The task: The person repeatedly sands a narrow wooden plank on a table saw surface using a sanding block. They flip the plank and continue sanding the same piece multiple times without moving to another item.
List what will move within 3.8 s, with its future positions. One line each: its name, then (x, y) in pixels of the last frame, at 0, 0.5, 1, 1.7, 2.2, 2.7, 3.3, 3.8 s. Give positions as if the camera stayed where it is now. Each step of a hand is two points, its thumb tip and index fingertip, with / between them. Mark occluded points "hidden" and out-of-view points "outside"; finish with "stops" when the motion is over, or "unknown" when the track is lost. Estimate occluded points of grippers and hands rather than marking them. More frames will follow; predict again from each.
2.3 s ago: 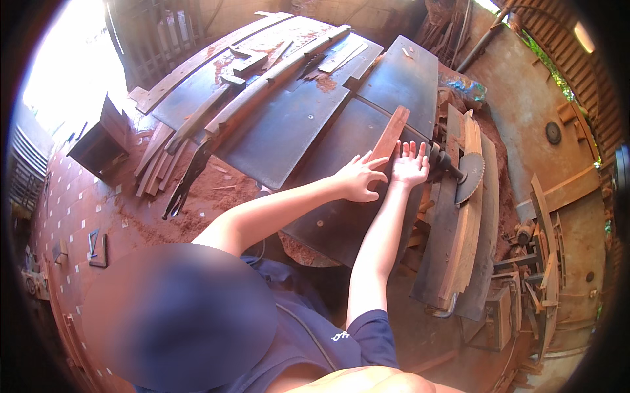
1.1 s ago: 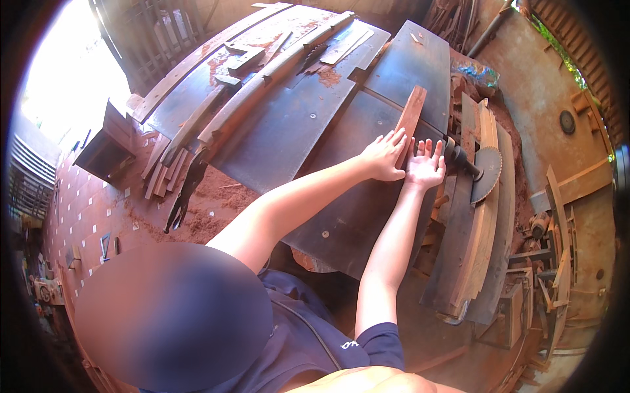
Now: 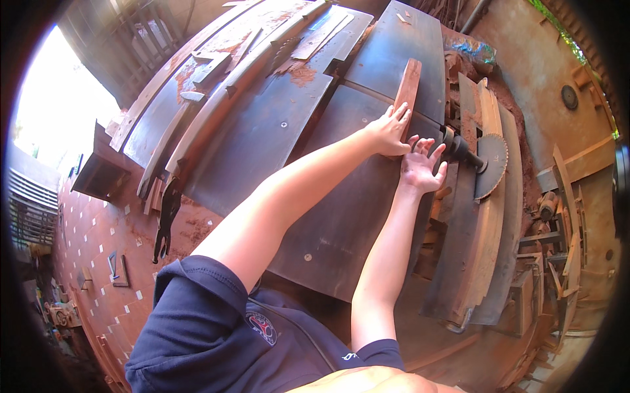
narrow reddish wooden plank: (406, 96) (412, 84) (418, 67) (422, 57) (421, 74) (392, 123) (330, 240) (329, 233)
left hand: (407, 148)/(405, 110) (414, 131)/(412, 98) (423, 105)/(420, 77) (430, 88)/(426, 64) (416, 109)/(419, 84) (375, 180)/(386, 143) (285, 319)/(306, 282) (291, 319)/(310, 278)

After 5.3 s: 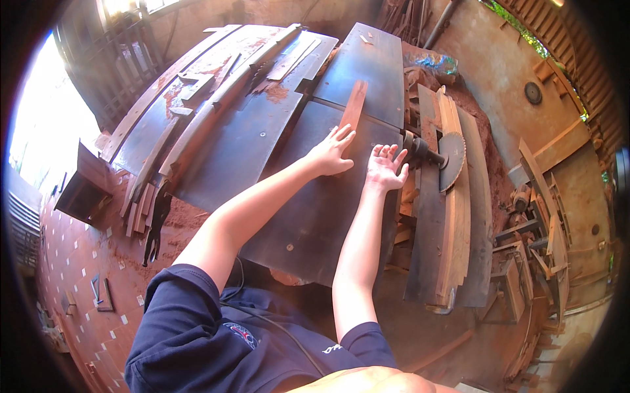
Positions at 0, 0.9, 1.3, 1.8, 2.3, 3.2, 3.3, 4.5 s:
narrow reddish wooden plank: (350, 114) (362, 92) (369, 80) (373, 70) (374, 69) (368, 119) (364, 122) (311, 227)
left hand: (348, 164)/(352, 132) (366, 131)/(368, 107) (373, 114)/(375, 92) (375, 98)/(378, 81) (378, 96)/(379, 79) (353, 165)/(360, 137) (351, 171)/(358, 142) (286, 310)/(300, 273)

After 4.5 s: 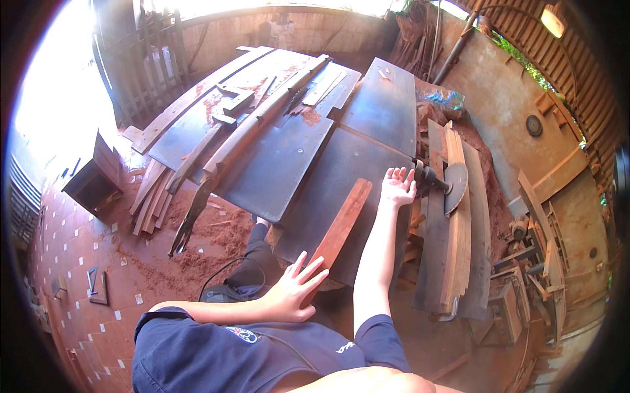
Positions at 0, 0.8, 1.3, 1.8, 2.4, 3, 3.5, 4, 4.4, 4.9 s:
narrow reddish wooden plank: (339, 233) (348, 214) (353, 207) (359, 199) (366, 184) (376, 164) (382, 154) (385, 148) (387, 141) (390, 135)
left hand: (309, 307)/(326, 272) (327, 277)/(338, 244) (335, 266)/(346, 232) (341, 257)/(351, 225) (354, 237)/(362, 206) (369, 212)/(373, 184) (377, 198)/(379, 172) (381, 189)/(383, 165) (387, 179)/(388, 155) (392, 171)/(391, 148)
right hand: (416, 181)/(413, 170) (415, 181)/(412, 169) (407, 169)/(403, 159) (403, 167)/(399, 158) (404, 168)/(400, 157) (405, 171)/(403, 161) (410, 175)/(405, 163) (418, 181)/(414, 169) (419, 186)/(415, 174) unknown

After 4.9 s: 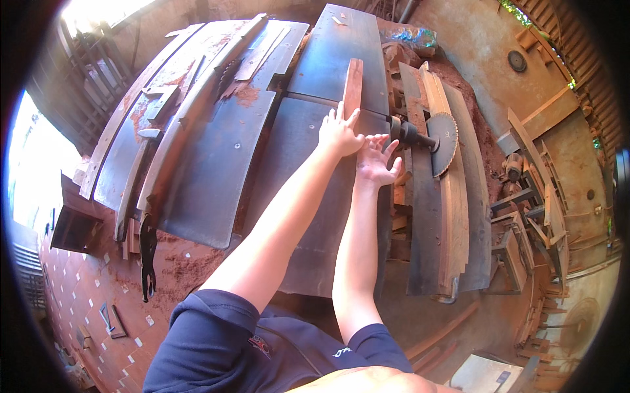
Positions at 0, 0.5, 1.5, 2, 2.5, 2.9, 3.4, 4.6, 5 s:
narrow reddish wooden plank: (352, 92) (354, 86) (360, 61) (358, 63) (347, 109) (326, 151) (299, 214) (304, 207) (318, 175)
left hand: (362, 136)/(356, 108) (360, 127)/(357, 100) (370, 91)/(363, 71) (366, 94)/(360, 74) (342, 157)/(341, 126) (322, 212)/(320, 175) (292, 286)/(287, 247) (294, 281)/(290, 240) (312, 241)/(308, 201)

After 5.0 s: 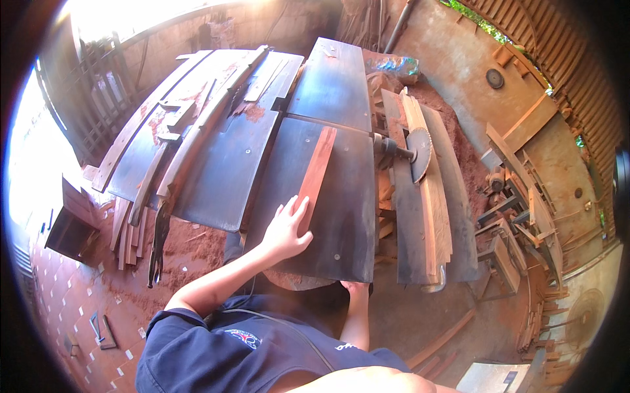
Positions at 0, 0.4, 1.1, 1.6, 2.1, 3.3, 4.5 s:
narrow reddish wooden plank: (314, 176) (320, 156) (326, 145) (330, 131) (334, 117) (339, 87) (322, 129)
left hand: (309, 233)/(305, 198) (323, 207)/(317, 175) (330, 190)/(322, 160) (332, 168)/(326, 142) (336, 148)/(329, 125) (346, 104)/(339, 90) (320, 165)/(318, 140)
right hand: (364, 260)/(356, 252) (377, 276)/(377, 277) (401, 291)/(404, 287) (392, 285)/(394, 277) (388, 282)/(389, 274) (396, 292)/(396, 283) (414, 313)/(417, 305)

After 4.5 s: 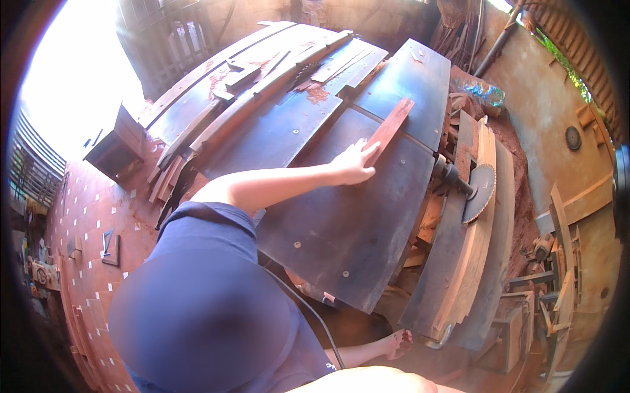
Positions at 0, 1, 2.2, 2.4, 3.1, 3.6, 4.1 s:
narrow reddish wooden plank: (385, 133) (324, 211) (317, 216) (321, 216) (344, 184) (373, 151) (390, 130)
left hand: (371, 170)/(377, 143) (283, 281)/(298, 244) (283, 283)/(296, 248) (281, 282)/(296, 254) (315, 248)/(328, 222) (360, 202)/(365, 171) (384, 176)/(388, 146)
right hand: (404, 354)/(410, 348) (380, 341)/(383, 336) (446, 159)/(445, 151) (432, 177)/(435, 169) (438, 189)/(442, 182) (442, 194)/(444, 186) (442, 195)/(443, 184)

